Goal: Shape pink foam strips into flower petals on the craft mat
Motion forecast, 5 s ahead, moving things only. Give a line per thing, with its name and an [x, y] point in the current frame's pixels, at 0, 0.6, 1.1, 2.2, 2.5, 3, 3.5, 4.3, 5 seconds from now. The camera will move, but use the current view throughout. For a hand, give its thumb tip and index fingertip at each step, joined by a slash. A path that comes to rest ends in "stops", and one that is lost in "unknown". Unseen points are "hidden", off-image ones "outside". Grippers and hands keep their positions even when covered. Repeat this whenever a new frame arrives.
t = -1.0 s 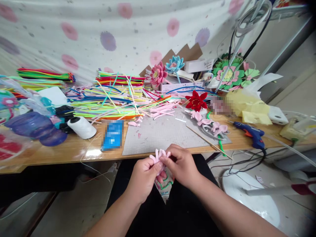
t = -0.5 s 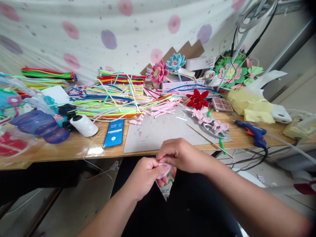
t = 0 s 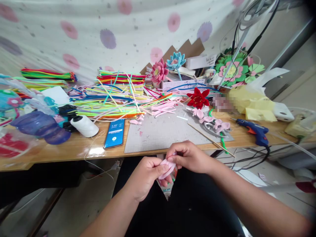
pink pipe-cleaner petal: [166, 169] [163, 154] [160, 153] [157, 148] [156, 148] [156, 148] [159, 152] [173, 154] [171, 150]
left hand: [170, 164]/[172, 173] [161, 153]/[165, 160] [160, 155]/[163, 160] [157, 148]/[159, 148] [156, 146]/[158, 148] [157, 148]/[157, 148] [166, 154]/[163, 155] [180, 155]/[176, 157] [177, 145]/[177, 152]
right hand: [167, 159]/[168, 162] [165, 159]/[165, 147] [162, 155]/[164, 154] [164, 153]/[159, 143] [164, 151]/[159, 144] [163, 151]/[157, 148] [167, 153]/[159, 149] [179, 160]/[166, 151] [180, 150]/[166, 141]

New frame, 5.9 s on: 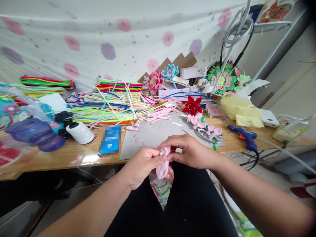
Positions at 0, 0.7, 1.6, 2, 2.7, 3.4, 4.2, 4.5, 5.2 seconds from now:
pink pipe-cleaner petal: [163, 165] [153, 184] [154, 160] [154, 169] [153, 152] [153, 159] [155, 166] [155, 164] [150, 153]
left hand: [170, 156]/[170, 166] [167, 175]/[167, 183] [147, 157]/[148, 172] [153, 166]/[152, 175] [155, 146]/[154, 152] [157, 151]/[157, 159] [163, 159]/[158, 167] [162, 160]/[160, 167] [147, 155]/[151, 163]
right hand: [166, 160]/[158, 152] [167, 172]/[164, 174] [165, 164]/[165, 167] [167, 167]/[167, 170] [154, 159]/[158, 161] [156, 161]/[160, 159] [164, 160]/[159, 158] [166, 162]/[161, 165] [155, 157]/[153, 160]

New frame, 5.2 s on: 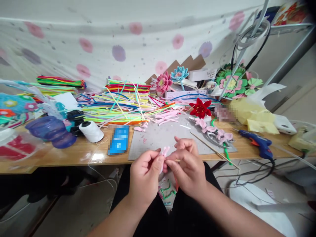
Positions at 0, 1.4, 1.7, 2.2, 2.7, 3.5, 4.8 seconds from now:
pink pipe-cleaner petal: [164, 155] [180, 163] [176, 152] [165, 165] [170, 174] [167, 141] [172, 152]
left hand: [161, 157]/[164, 165] [176, 163]/[176, 172] [174, 155]/[175, 165] [168, 158]/[167, 167] [177, 165]/[173, 175] [173, 147]/[175, 149] [173, 159]/[175, 169]
right hand: [170, 160]/[168, 163] [180, 162]/[181, 165] [178, 155]/[175, 156] [182, 163]/[170, 160] [181, 168]/[176, 167] [172, 152]/[172, 153] [168, 151]/[172, 159]

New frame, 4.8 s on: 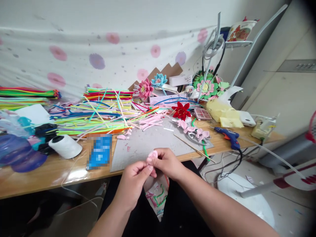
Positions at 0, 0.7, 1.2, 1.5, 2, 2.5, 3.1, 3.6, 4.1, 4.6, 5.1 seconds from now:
pink pipe-cleaner petal: [152, 157] [156, 158] [155, 158] [155, 159] [157, 157] [166, 142] [177, 116] [174, 114] [179, 126] [174, 130] [170, 132]
left hand: [153, 164]/[156, 173] [154, 163]/[156, 174] [152, 164]/[153, 176] [152, 163]/[152, 176] [153, 162]/[156, 174] [169, 147]/[170, 156] [179, 120]/[178, 125] [176, 118]/[175, 120] [175, 129]/[175, 137] [167, 136]/[167, 144] [171, 133]/[171, 141]
right hand: [147, 157]/[152, 164] [153, 154]/[155, 167] [155, 151]/[161, 162] [156, 151]/[164, 162] [163, 147]/[164, 160] [173, 142]/[171, 150] [177, 154]/[171, 158] [176, 152]/[170, 159] [179, 124]/[177, 130] [172, 125]/[173, 134] [172, 124]/[172, 133]

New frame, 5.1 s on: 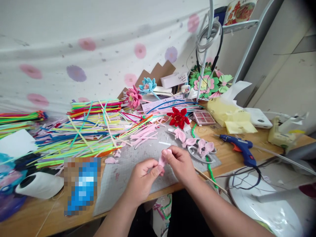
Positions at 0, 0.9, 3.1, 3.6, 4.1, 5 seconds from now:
pink pipe-cleaner petal: [162, 159] [171, 128] [171, 130] [171, 130] [157, 139] [117, 161]
left hand: [162, 165]/[163, 174] [172, 133]/[172, 133] unknown
right hand: [162, 151]/[164, 162] [173, 184]/[167, 179] [194, 154]/[192, 137] [183, 152]/[178, 136] [133, 160]/[129, 159] [119, 169]/[121, 167]

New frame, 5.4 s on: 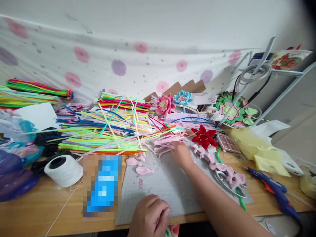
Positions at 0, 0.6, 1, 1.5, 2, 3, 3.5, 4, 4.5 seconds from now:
small bunch of pink strips: hidden [165, 151] [171, 151] [172, 156] [170, 151] [159, 151] [171, 150] [167, 149] [166, 155]
left hand: [165, 209]/[168, 216] [163, 143]/[163, 149] [173, 157]/[170, 163] [175, 163]/[170, 169] [171, 155]/[169, 151] [157, 143]/[154, 144] [172, 152]/[168, 156] [167, 147]/[164, 150] [167, 149]/[164, 151]
right hand: [171, 152]/[166, 148] [166, 153]/[163, 154] [173, 148]/[172, 147] [172, 151]/[172, 153] [175, 144]/[176, 151] [171, 151]/[170, 150] [178, 144]/[178, 146] [175, 151]/[177, 155] [167, 156]/[173, 164]

